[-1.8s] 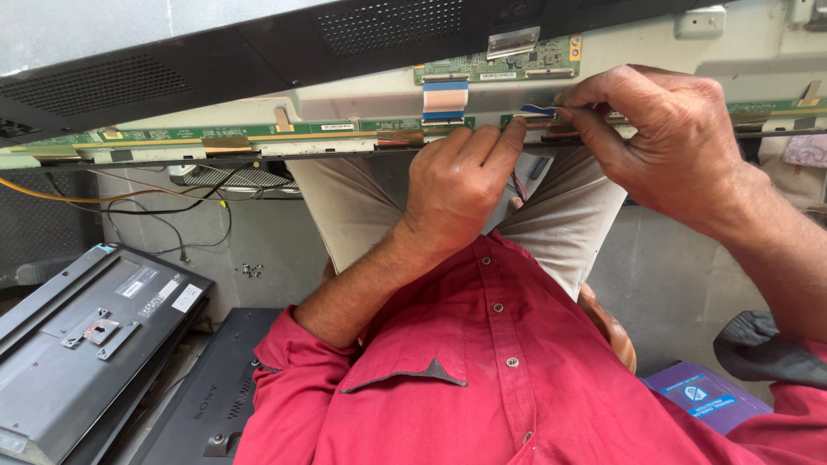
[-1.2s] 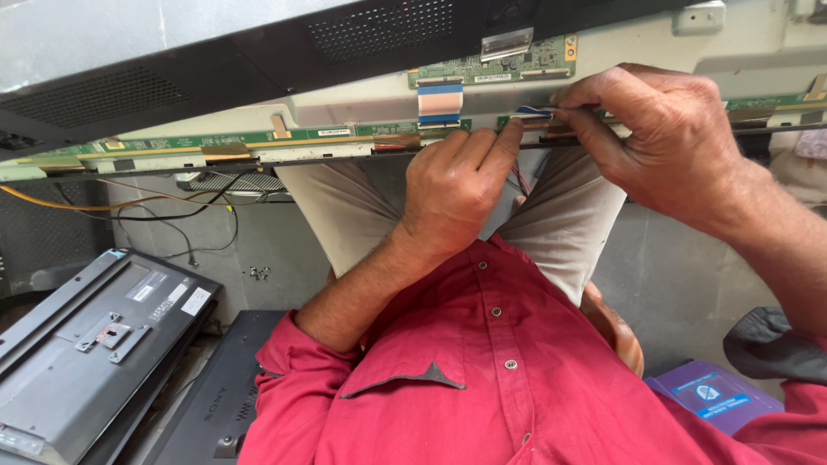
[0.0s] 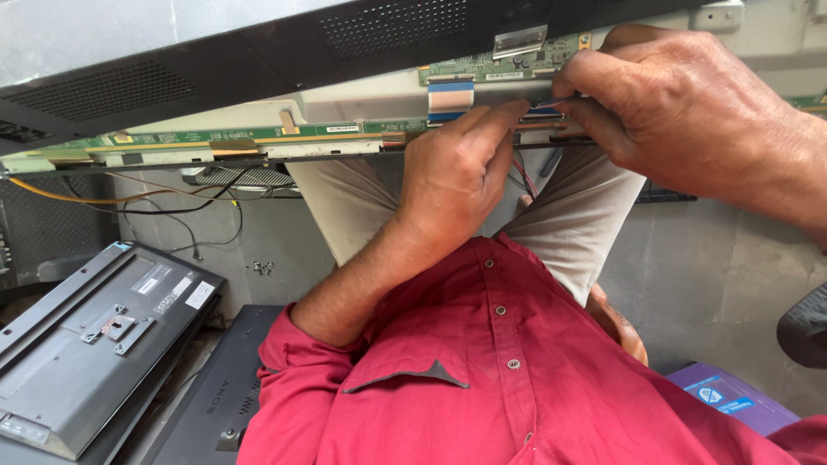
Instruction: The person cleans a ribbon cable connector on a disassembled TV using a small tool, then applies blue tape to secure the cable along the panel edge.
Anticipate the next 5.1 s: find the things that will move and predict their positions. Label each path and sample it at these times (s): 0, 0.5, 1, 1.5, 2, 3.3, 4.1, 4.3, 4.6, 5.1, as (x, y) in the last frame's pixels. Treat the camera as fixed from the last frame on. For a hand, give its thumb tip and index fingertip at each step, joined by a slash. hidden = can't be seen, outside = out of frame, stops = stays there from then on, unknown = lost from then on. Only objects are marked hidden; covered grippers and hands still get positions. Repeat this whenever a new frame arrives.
short flat ribbon cable with blue ends: (544, 108) (552, 103) (541, 107) (547, 107) (551, 107) (557, 110) stops
left hand: (509, 137)/(525, 103) (510, 133)/(526, 106) (506, 138)/(519, 109) (529, 121)/(532, 102) (528, 120)/(532, 106) (536, 119)/(532, 108) stops
right hand: (575, 118)/(577, 90) (561, 121)/(571, 96) (553, 119)/(566, 100) (551, 122)/(561, 97) (568, 121)/(573, 95) (570, 121)/(579, 105) (572, 121)/(580, 112) (567, 124)/(575, 113) (571, 131)/(581, 116) (567, 120)/(578, 114)

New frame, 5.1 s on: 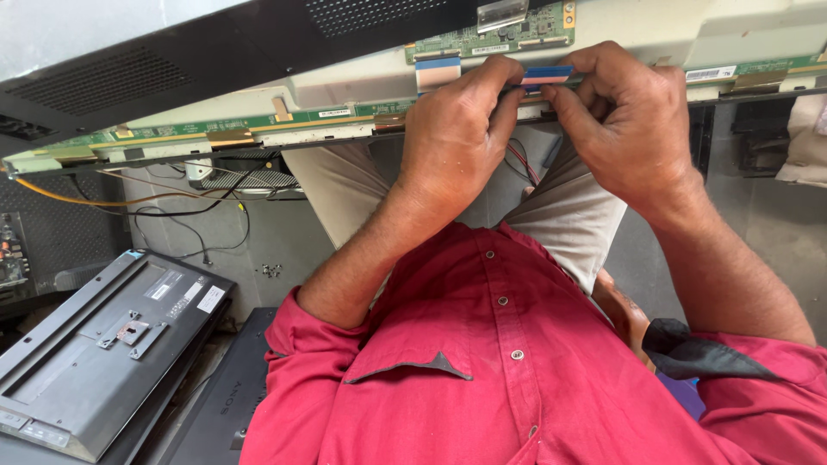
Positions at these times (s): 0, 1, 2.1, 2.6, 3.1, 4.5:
short flat ribbon cable with blue ends: (545, 79) (541, 63) (542, 70) (538, 56) (541, 56) (532, 55)
left hand: (523, 91)/(514, 79) (522, 64)/(520, 65) (521, 88)/(515, 83) (518, 71)/(514, 70) (521, 63)/(521, 65) (517, 55)/(508, 78)
right hand: (552, 86)/(563, 80) (565, 56)/(566, 67) (550, 36)/(566, 21) (575, 8)/(593, 4) (570, 54)/(571, 50) (555, 43)/(555, 61)

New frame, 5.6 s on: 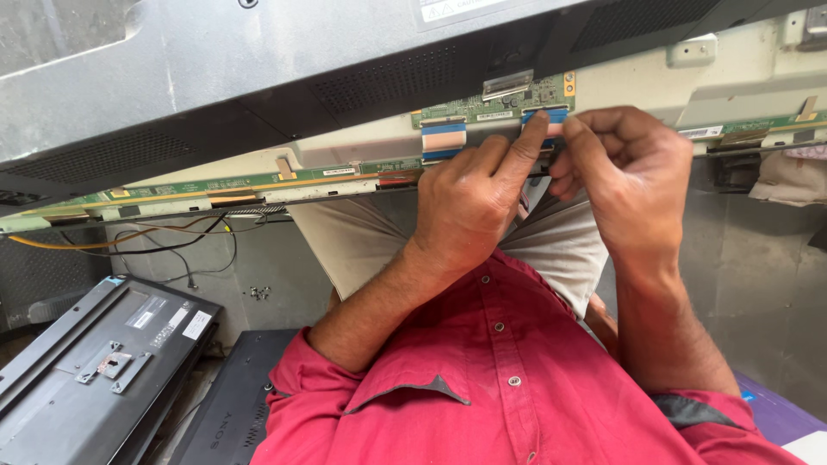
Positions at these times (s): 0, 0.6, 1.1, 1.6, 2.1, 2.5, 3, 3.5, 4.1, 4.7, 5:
left hand: (514, 171)/(540, 109) (519, 166)/(543, 107) (520, 164)/(544, 109) (524, 161)/(546, 107) (524, 159)/(546, 107) (525, 166)/(544, 106) (519, 155)/(526, 106) (517, 145)/(521, 109) (514, 162)/(526, 113) (525, 144)/(533, 111) (526, 145)/(533, 112)
right hand: (574, 124)/(567, 129) (564, 130)/(572, 127) (568, 126)/(571, 128) (569, 128)/(571, 129) (570, 128)/(572, 129) (560, 128)/(574, 130) (563, 118)/(577, 122) (543, 125)/(556, 115) (560, 125)/(572, 123) (567, 121)/(580, 124) (564, 117)/(581, 112)

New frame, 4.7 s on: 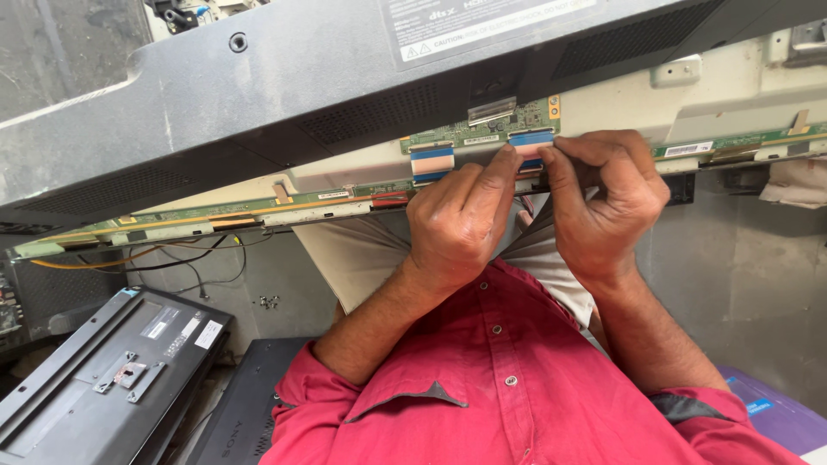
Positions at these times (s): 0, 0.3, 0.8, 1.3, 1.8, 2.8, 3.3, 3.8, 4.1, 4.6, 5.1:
left hand: (508, 171)/(512, 142) (509, 172)/(512, 143) (508, 173)/(510, 144) (514, 188)/(519, 149) (401, 213)/(384, 183) (380, 203)/(381, 204) (381, 202)/(382, 206) (378, 202)/(381, 201) (377, 202)/(379, 202) (381, 198)/(386, 199) (397, 195)/(400, 196)
right hand: (549, 148)/(561, 151) (546, 144)/(561, 140) (540, 150)/(541, 130) (549, 157)/(550, 139) (429, 184)/(419, 168) (416, 201)/(397, 181) (414, 191)/(400, 173) (397, 203)/(394, 182) (391, 203)/(391, 186) (435, 190)/(439, 181) (437, 179)/(441, 185)

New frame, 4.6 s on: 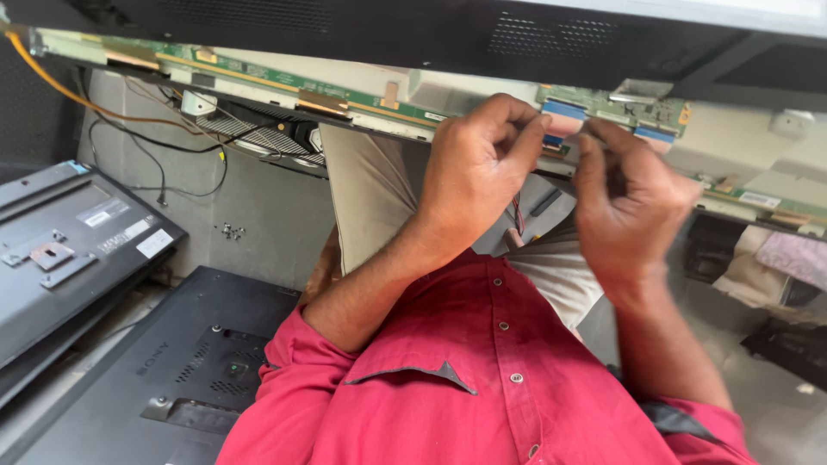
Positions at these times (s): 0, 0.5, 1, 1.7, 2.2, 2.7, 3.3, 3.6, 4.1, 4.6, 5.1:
short flat ribbon cable with blue ends: (561, 124) (556, 123) (555, 123) (554, 123) (557, 124) (558, 120) (556, 116) (559, 120) (555, 134) (565, 113) (580, 217)
left hand: (545, 122)/(543, 127) (557, 127)/(552, 131) (555, 125)/(553, 125) (557, 125)/(554, 128) (558, 129)/(556, 124) (557, 126)/(552, 130) (561, 126)/(555, 125) (563, 130)/(551, 132) (562, 148)/(560, 147) (576, 124)/(572, 111) (605, 205)/(606, 210)
right hand: (586, 138)/(593, 131) (592, 129)/(587, 137) (599, 136)/(594, 135) (601, 121)/(586, 133) (605, 140)/(603, 136) (561, 151)/(573, 145) (566, 155)/(578, 145) (578, 152)/(590, 143) (576, 153)/(593, 136) (605, 126)/(612, 133) (623, 225)/(630, 215)

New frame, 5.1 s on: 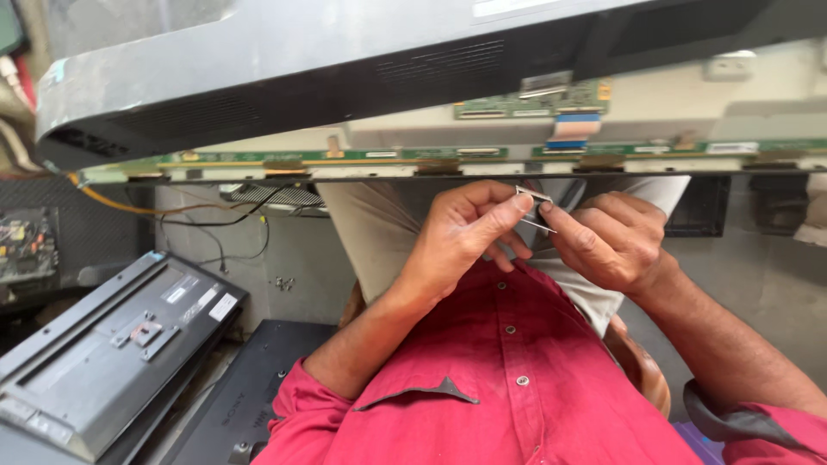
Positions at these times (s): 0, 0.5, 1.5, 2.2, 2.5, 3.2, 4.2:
short flat ribbon cable with blue ends: (535, 211) (662, 200) (689, 145) (693, 138) (698, 130) (686, 118) (677, 112)
small metal razor blade: hidden outside outside outside outside (748, 94) (725, 82)
left hand: (519, 201)/(533, 203) (661, 192)/(664, 194) (681, 149)/(666, 130) (673, 141)/(672, 132) (682, 131)/(698, 124) (679, 148)/(688, 115) (655, 140)/(671, 124)
right hand: (557, 213)/(545, 205) outside outside outside outside (724, 105)/(737, 93) (727, 94)/(742, 89)

